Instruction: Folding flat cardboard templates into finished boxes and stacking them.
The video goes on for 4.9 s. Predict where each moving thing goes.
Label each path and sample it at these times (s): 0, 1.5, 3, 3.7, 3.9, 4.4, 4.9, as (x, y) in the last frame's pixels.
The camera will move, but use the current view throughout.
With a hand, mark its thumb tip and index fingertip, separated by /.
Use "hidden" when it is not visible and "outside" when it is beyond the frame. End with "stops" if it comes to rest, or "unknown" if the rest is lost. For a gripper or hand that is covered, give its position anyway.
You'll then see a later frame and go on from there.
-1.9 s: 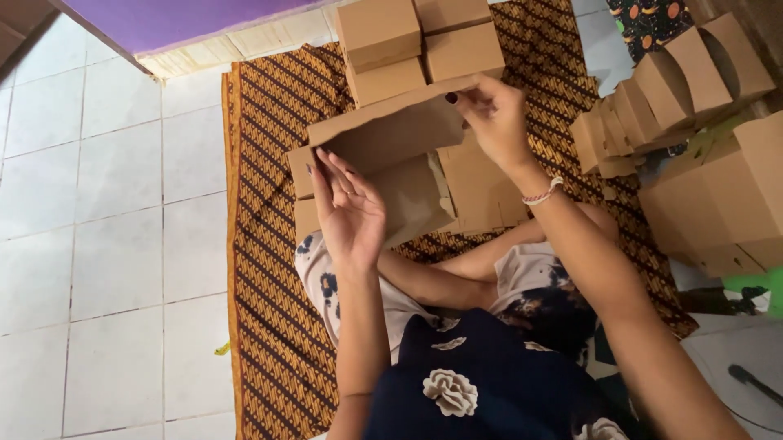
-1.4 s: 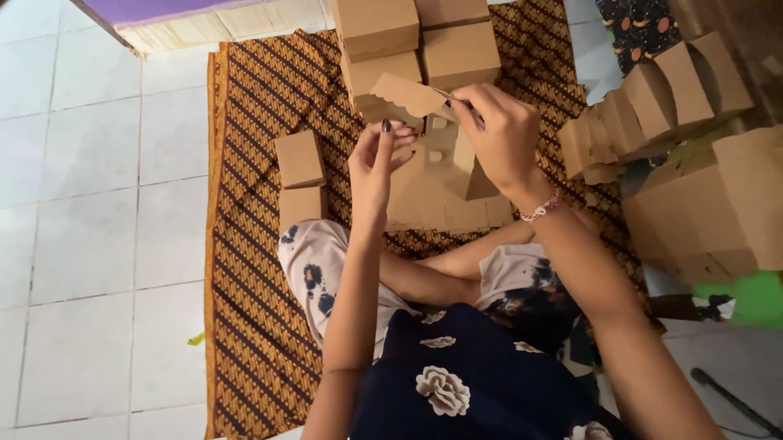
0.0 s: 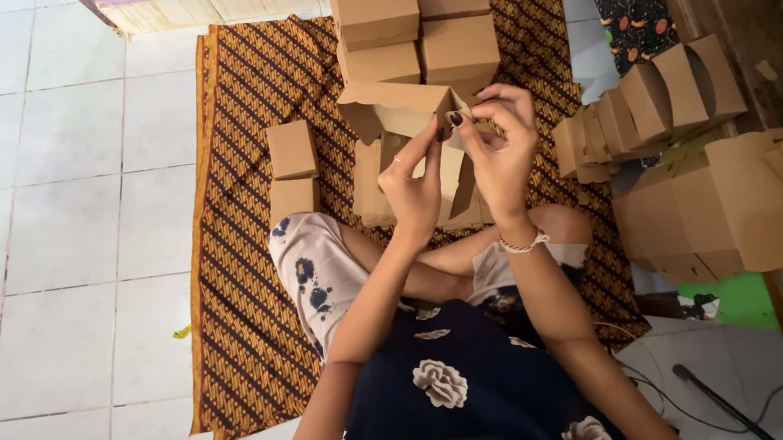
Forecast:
brown cardboard box: (410, 128) (408, 129) (446, 124) (438, 129) (427, 133) (413, 153) (404, 154)
left hand: (434, 138)/(433, 118) (440, 145)/(432, 118) (331, 164)/(334, 148) (368, 178)/(392, 163) (369, 175)/(390, 162) (377, 160)/(401, 153) (366, 151)/(391, 150)
right hand: (457, 112)/(465, 116) (449, 118)/(454, 121) (518, 75)/(518, 35) (513, 102)/(514, 72) (507, 113)/(505, 76) (467, 143)/(454, 119) (455, 153)/(438, 135)

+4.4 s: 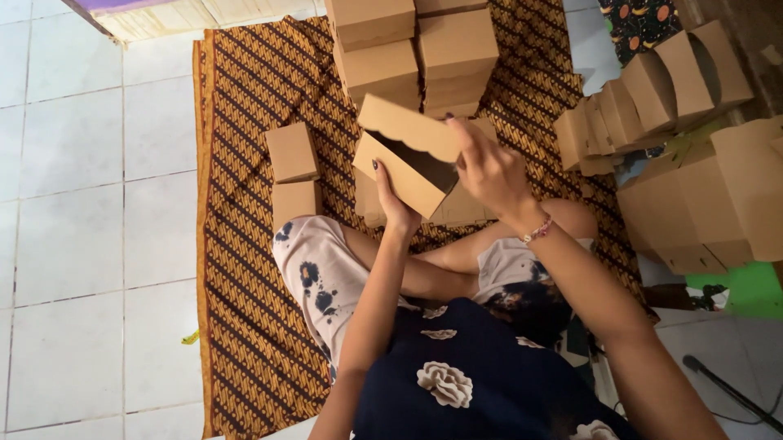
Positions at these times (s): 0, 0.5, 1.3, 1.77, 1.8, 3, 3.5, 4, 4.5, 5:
brown cardboard box: (410, 153) (402, 154) (394, 148) (408, 139) (408, 141) (432, 145) (438, 120) (495, 6) outside (462, 4)
left hand: (374, 161)/(398, 153) (363, 152)/(388, 150) (349, 147)/(380, 140) (330, 147)/(354, 123) (324, 147)/(348, 118) (382, 149)/(364, 114) (376, 146)/(370, 106) (314, 238)/(296, 228) stops
right hand: (463, 141)/(450, 117) (452, 152)/(434, 135) (449, 171)/(421, 142) (450, 175)/(442, 149) (453, 176)/(440, 154) (483, 128)/(487, 101) (494, 106)/(500, 76) outside outside outside

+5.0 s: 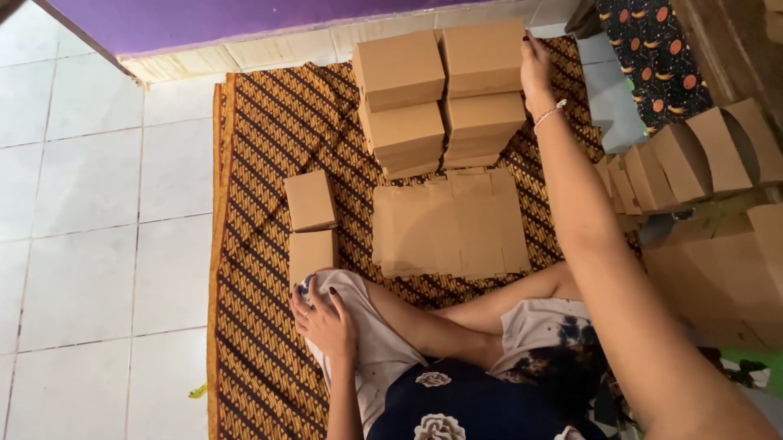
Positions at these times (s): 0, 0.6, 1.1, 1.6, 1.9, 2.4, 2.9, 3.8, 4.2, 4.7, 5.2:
brown cardboard box: (483, 56) (478, 57) (485, 76) stops
brown cardboard box template: (449, 225) (449, 225) (449, 225) (447, 226) (445, 225) (452, 227) (487, 248) (455, 331) (464, 306) (475, 278) (484, 259)
left hand: (332, 293)/(314, 280) (331, 292)/(313, 277) (331, 289)/(313, 277) (332, 294)/(314, 282) (330, 297)/(312, 285) (331, 302)/(313, 289) (489, 290)/(440, 243) (429, 320)/(462, 273) (410, 285)/(418, 257) (444, 255)/(429, 298) (432, 250)/(443, 231)
right hand: (524, 41)/(523, 30) (515, 46)/(528, 29) (502, 228)/(519, 226) (508, 242)/(529, 233) (513, 235)/(520, 231) (526, 232)/(525, 221) (542, 300)/(534, 279) (539, 260)/(545, 217) (541, 259)/(539, 255) (530, 271)/(523, 272) (550, 237)/(548, 238)

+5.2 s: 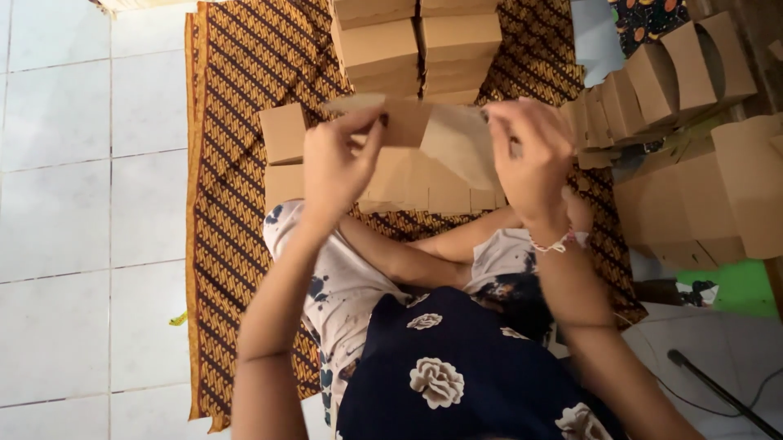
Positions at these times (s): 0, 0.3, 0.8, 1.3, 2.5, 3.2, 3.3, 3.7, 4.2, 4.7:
brown cardboard box template: (426, 132) (428, 96) (417, 110) (415, 113) (409, 112) (409, 111) (409, 111) (417, 114) (450, 109) (420, 126)
left hand: (376, 125)/(387, 107) (438, 146)/(438, 126) (460, 154)/(456, 123) (465, 150)/(458, 120) (457, 148)/(442, 121) (457, 156)/(453, 121) (456, 158)/(455, 117) (478, 174)/(484, 128) (355, 136)/(375, 109) (390, 153)/(395, 148)
right hand: (490, 110)/(486, 107) (527, 113)/(532, 130) (491, 119)/(497, 133) (489, 118)/(492, 129) (476, 127)/(480, 135) (474, 127)/(465, 127) (469, 131)/(463, 125) (499, 120)/(498, 124) (553, 109)/(553, 122) (549, 113)/(562, 77)

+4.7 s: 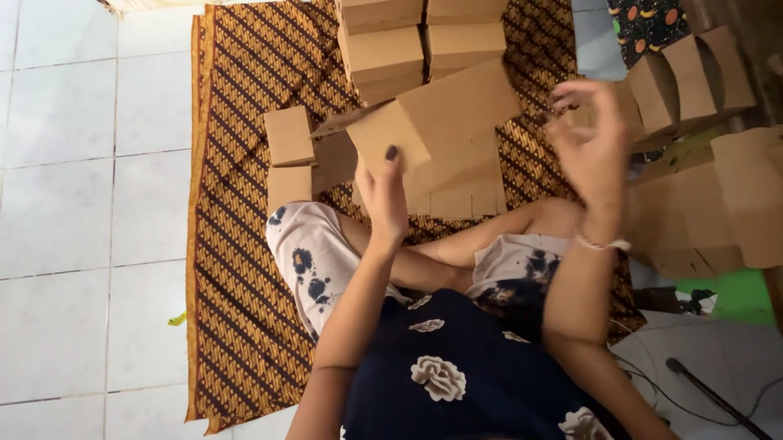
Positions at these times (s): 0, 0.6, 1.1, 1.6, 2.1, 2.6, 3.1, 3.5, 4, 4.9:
brown cardboard box template: (422, 128) (368, 148) (367, 148) (388, 135) (401, 140) (402, 138) (397, 135) (405, 130) (404, 135) (399, 136)
left hand: (392, 154)/(397, 149) (439, 177)/(419, 145) (446, 175)/(430, 151) (437, 147)/(456, 155) (441, 136)/(451, 122) (441, 131)/(451, 118) (436, 130)/(445, 117) (437, 137)/(442, 114) (437, 138)/(443, 120) (425, 135)/(447, 129)
right hand: (549, 118)/(563, 82) (390, 122)/(392, 129) (404, 115)/(409, 122) (427, 75)/(434, 84) (460, 100)/(455, 100) (460, 100)/(461, 101) (455, 102)/(455, 99) (457, 105)/(445, 101) (460, 97)/(454, 103) (451, 121)/(429, 106)

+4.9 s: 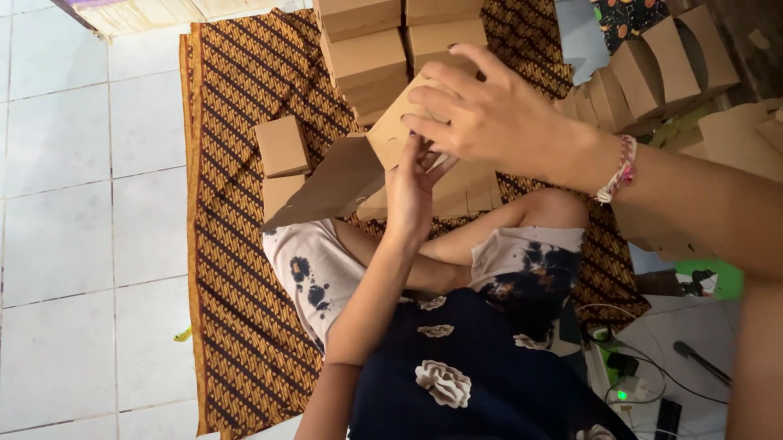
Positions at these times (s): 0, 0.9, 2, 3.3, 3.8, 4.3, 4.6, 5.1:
brown cardboard box template: (387, 141) (423, 135) (372, 144) (402, 154) (396, 152) (394, 151) (394, 152) (389, 141)
left hand: (414, 138)/(436, 130) (360, 136)/(426, 138) (415, 131)/(402, 111) (358, 187)/(346, 172) (361, 191)/(350, 176) (406, 168)/(400, 150) (421, 157)/(418, 138) (426, 135)/(416, 121)
right hand: (436, 123)/(413, 110) (447, 103)/(443, 114) (472, 94)/(471, 90) (464, 112)/(464, 106) (448, 117)/(451, 108) (449, 111)/(453, 110) (441, 114)/(446, 116) (421, 131)/(423, 136)

